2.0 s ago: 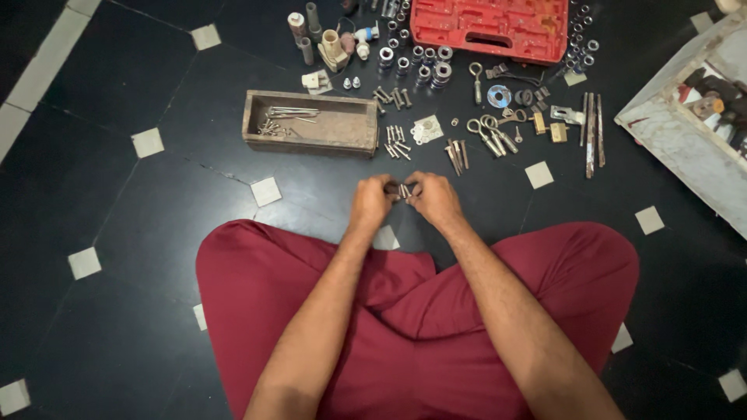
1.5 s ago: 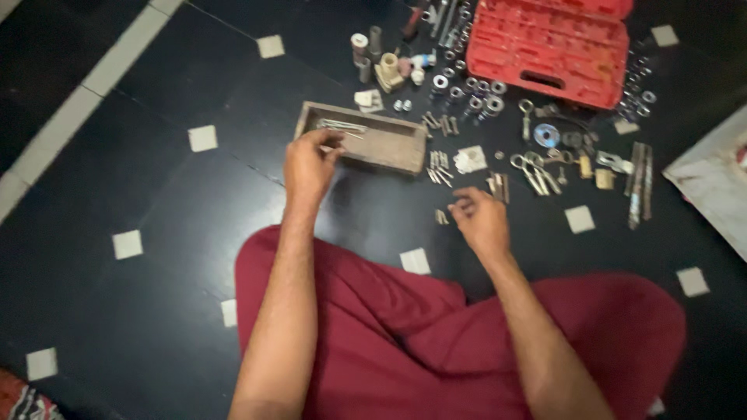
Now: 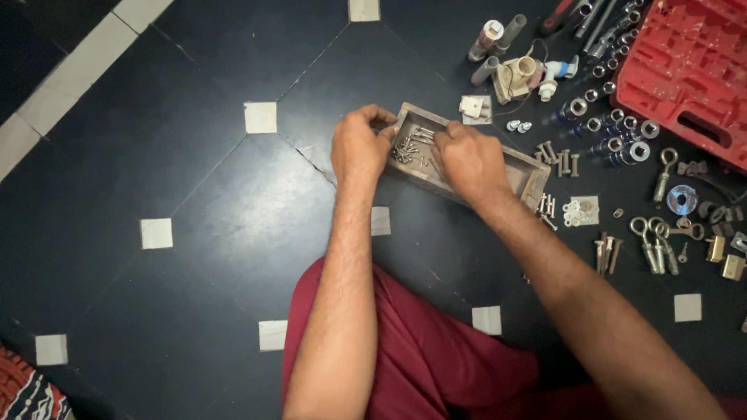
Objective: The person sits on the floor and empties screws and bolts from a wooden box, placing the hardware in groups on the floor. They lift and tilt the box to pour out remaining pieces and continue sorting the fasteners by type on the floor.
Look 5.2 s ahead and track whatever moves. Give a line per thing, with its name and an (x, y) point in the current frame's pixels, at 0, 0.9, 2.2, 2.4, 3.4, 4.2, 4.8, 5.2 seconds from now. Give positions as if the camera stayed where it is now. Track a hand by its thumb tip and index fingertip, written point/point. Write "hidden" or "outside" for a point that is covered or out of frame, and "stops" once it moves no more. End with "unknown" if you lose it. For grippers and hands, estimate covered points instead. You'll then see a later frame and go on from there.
short screw: hidden hidden hidden (413, 148) (567, 262) (527, 259) (555, 293) hidden
left hand: (395, 128)/(390, 119) (392, 128)/(389, 120) (395, 131)/(391, 122) (395, 130)/(392, 121) (414, 161)/(406, 141) (437, 207)/(434, 198) (400, 167)/(400, 154) (407, 154)/(409, 141)
right hand: (432, 148)/(442, 146) (410, 144)/(408, 135) (416, 159)/(421, 148) (416, 156)/(418, 144) (568, 265)/(571, 257) (534, 257)/(531, 246) (567, 263)/(570, 252) (522, 234)/(523, 223)

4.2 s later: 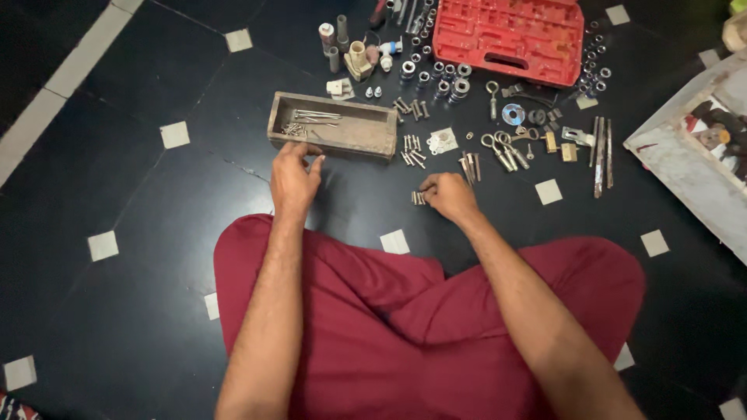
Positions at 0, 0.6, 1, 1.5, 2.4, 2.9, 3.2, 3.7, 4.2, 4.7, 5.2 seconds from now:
thin dark nail: (315, 134) (315, 134) (315, 134) (315, 134) (327, 142) (378, 194) (391, 210) stops
left hand: (322, 158)/(318, 151) (292, 140)/(289, 129) (299, 133)/(297, 122) (306, 133)/(304, 119) (308, 128)/(302, 116) (306, 128)/(300, 116) (302, 132)/(299, 123) (303, 132)/(300, 120) (309, 132)/(309, 132) stops
right hand: (426, 194)/(424, 187) (430, 177)/(431, 169) (384, 160)/(383, 152) (346, 147)/(345, 142) (339, 153)/(339, 144) (389, 204)/(387, 198) (395, 214)/(397, 207) (374, 167)/(375, 162) (350, 140)/(352, 136) stops

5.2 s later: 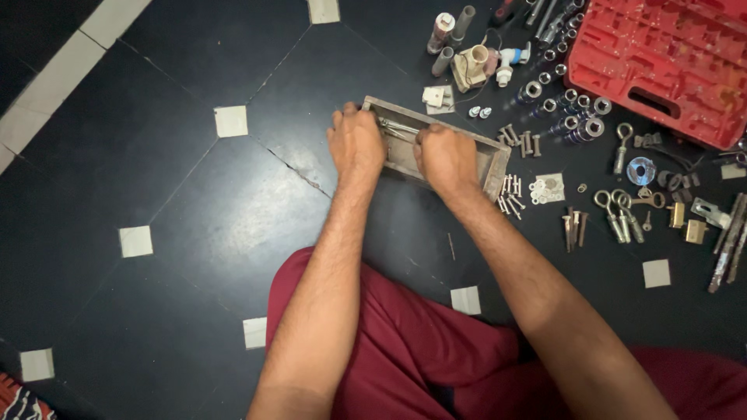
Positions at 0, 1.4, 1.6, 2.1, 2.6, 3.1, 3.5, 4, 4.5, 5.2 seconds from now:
long steel screw: hidden hidden hidden (403, 137) (405, 141) (511, 208) (549, 261) (547, 255) (549, 272) (549, 272)
left hand: (372, 130)/(373, 123) (376, 132)/(371, 124) (374, 132)/(371, 123) (369, 130)/(373, 122) (372, 128)/(375, 118) (381, 124)/(376, 108) (385, 147)/(381, 137) (393, 170)/(391, 163) (389, 164)/(386, 155) (370, 144)/(383, 117)
right hand: (417, 146)/(421, 143) (420, 151)/(425, 148) (419, 151)/(425, 147) (422, 156)/(425, 153) (425, 155)/(427, 151) (517, 210)/(516, 205) (538, 256)/(539, 262) (529, 248)/(532, 254) (538, 254)/(553, 251) (428, 158)/(428, 147)

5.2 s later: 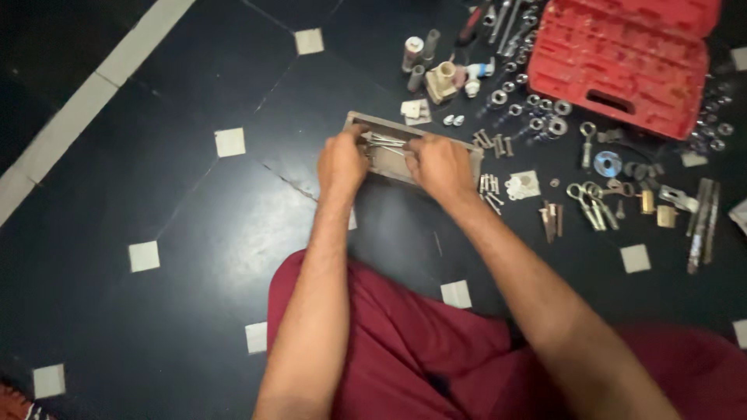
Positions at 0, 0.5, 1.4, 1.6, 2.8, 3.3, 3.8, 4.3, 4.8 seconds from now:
long silver screw: hidden (383, 136) (384, 137) (386, 139) (474, 266) (473, 271) (466, 267) (472, 255) (473, 249)
long silver screw: hidden (383, 138) (383, 138) (386, 141) (474, 270) (461, 268) (464, 266) (480, 266) (482, 259)
long silver screw: hidden (382, 140) (383, 141) (385, 144) (469, 267) (456, 266) (459, 263) stops
long silver screw: hidden (382, 143) (383, 143) (385, 147) (467, 267) (453, 267) (455, 264) (452, 256) (453, 257)
left hand: (355, 149)/(366, 125) (365, 140)/(370, 122) (371, 136)/(369, 122) (373, 136)/(369, 123) (476, 262)/(473, 265) (460, 257)/(458, 261) (464, 258)/(461, 256) (460, 251)/(459, 247) (462, 251)/(457, 249)
right hand: (408, 158)/(407, 148) (407, 146)/(406, 146) (405, 144)/(406, 143) (406, 146)/(408, 145) (473, 274)/(470, 277) (474, 273)/(469, 270) (467, 272)/(464, 270) (480, 267)/(473, 266) (482, 262)/(477, 258)

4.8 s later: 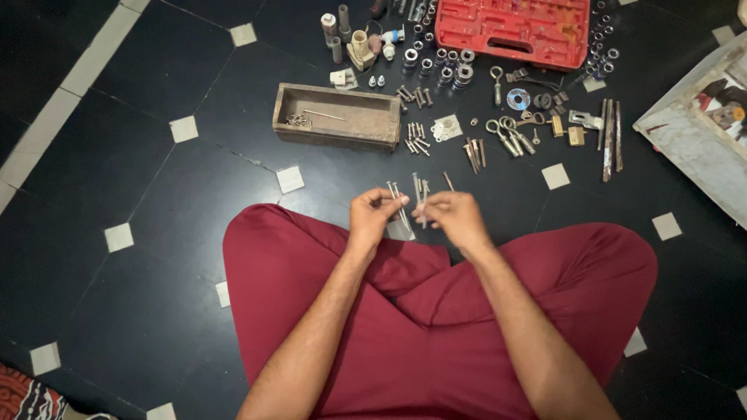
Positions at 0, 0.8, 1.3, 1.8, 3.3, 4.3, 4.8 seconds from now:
long silver screw: (417, 198) (463, 192) stops
long silver screw: (423, 203) (465, 187) (463, 185) (466, 183) (471, 192) stops
long silver screw: (403, 207) (403, 207) (403, 207) (405, 208) (404, 203) (476, 180) (473, 186)
right hand: (424, 206)/(421, 205) (466, 197)/(475, 190) (468, 191)/(472, 188) (470, 189)/(475, 182) (411, 215)/(409, 209) (485, 189)/(486, 186) (484, 192)/(488, 187)

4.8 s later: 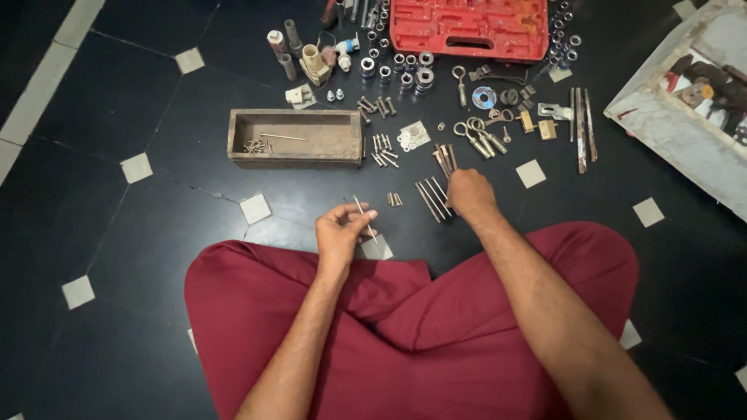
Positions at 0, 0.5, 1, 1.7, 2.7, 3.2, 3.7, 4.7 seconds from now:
long silver screw: (365, 219) (366, 218) (369, 215) (446, 194) (456, 191) hidden hidden hidden
long silver screw: (282, 136) (282, 136) (282, 136) (282, 136) (282, 136) (282, 136) (295, 133) (360, 133)
left hand: (371, 213)/(368, 207) (371, 213)/(368, 206) (370, 213)/(370, 206) (381, 215)/(373, 195) (291, 129)/(285, 113) (269, 105)/(266, 91) (273, 108)/(267, 95) (355, 119)/(362, 110)
right hand: (453, 196)/(457, 190) (448, 189)/(453, 189) (383, 226)/(386, 218) (453, 196)/(451, 195) (464, 184)/(465, 186) (407, 163)/(412, 158) (312, 132)/(318, 131) (378, 156)/(381, 150)

